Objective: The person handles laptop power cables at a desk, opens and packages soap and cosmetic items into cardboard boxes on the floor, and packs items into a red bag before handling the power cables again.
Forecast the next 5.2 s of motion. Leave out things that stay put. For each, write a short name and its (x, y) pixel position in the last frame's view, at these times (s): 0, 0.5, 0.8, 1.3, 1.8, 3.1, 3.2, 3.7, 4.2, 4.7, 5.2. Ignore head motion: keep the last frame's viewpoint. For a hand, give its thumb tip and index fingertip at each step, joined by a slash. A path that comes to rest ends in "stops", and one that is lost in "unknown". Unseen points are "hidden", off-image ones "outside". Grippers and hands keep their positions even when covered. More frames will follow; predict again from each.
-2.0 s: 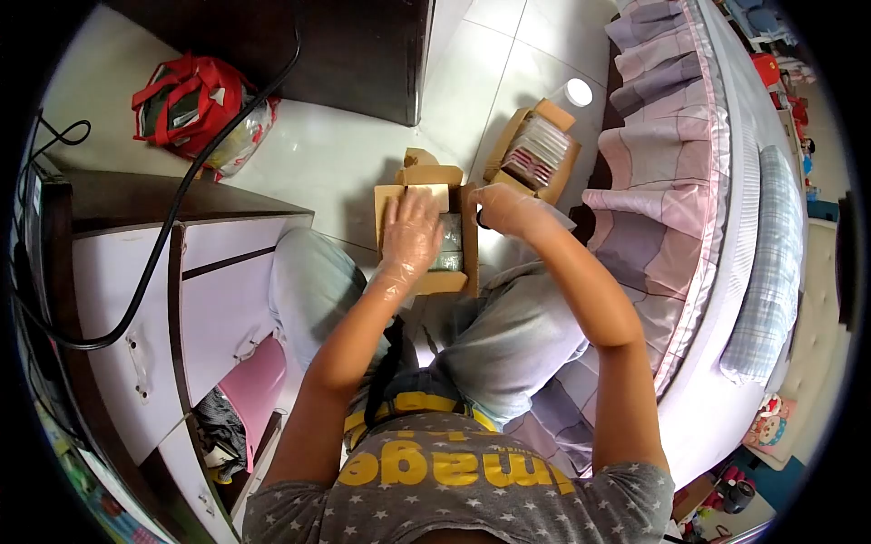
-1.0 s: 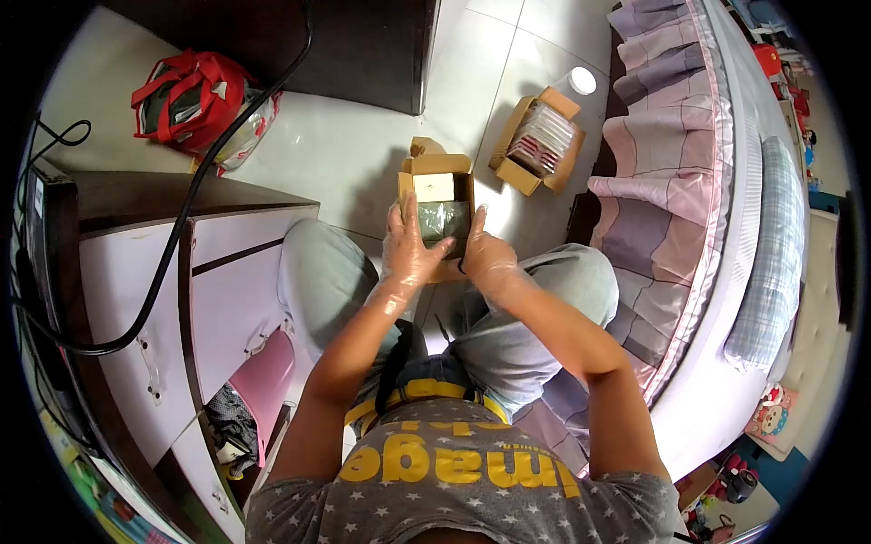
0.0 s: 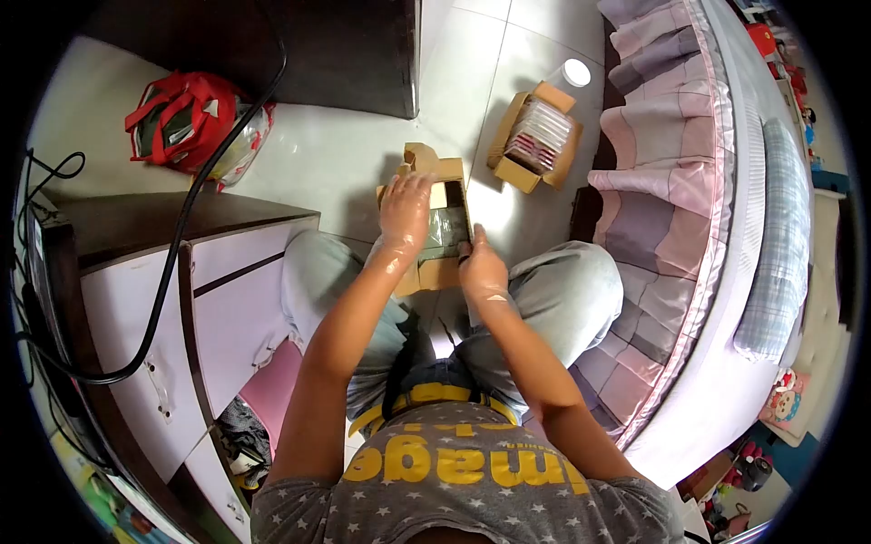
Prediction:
cardboard box of green and cream packages: (438, 224) (439, 227) (438, 233) (436, 231) (435, 224) (469, 134) (477, 115) (469, 86) stops
red bag with straps: (188, 124) (188, 124) (188, 124) (188, 124) (188, 124) (188, 124) (188, 124) (188, 124) (188, 124) (180, 119) (300, 128)
small black scissors: (463, 257) (456, 258) (461, 253) (479, 247) (469, 250) hidden hidden (438, 189) (249, 136) hidden hidden
left hand: (425, 194)/(430, 178) (435, 221)/(430, 190) (444, 233)/(436, 193) (396, 221)/(378, 202) (416, 235)/(414, 219) unknown
right hand: (470, 251)/(484, 227) (453, 244)/(481, 214) (460, 239)/(478, 214) (476, 230)/(487, 228) (460, 238)/(474, 222) (493, 149)/(482, 158) (495, 144)/(484, 152) (436, 185)/(438, 178) (244, 139)/(235, 119) (202, 128)/(202, 128) (301, 207)/(296, 201)

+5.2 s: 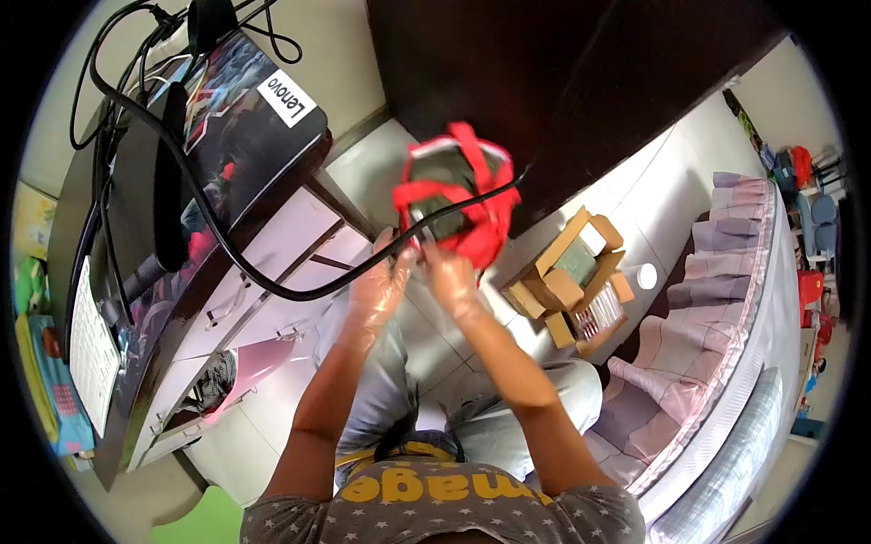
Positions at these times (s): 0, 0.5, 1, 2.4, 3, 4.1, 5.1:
red bag with straps: (456, 200) (476, 259) (471, 284) (531, 303) (536, 297) stops
small black scissors: hidden hidden hidden (454, 297) (514, 261) (275, 126) hidden
left hand: (407, 255)/(393, 233) (427, 284)/(421, 260) (421, 306)/(425, 305) (427, 277)/(425, 261) (479, 266)/(481, 249) (57, 248)/(75, 241) unknown
right hand: (426, 260)/(426, 252) (447, 322)/(450, 312) (520, 300)/(521, 298) (457, 296)/(454, 276) (511, 264)/(514, 259) (263, 140)/(292, 119) outside

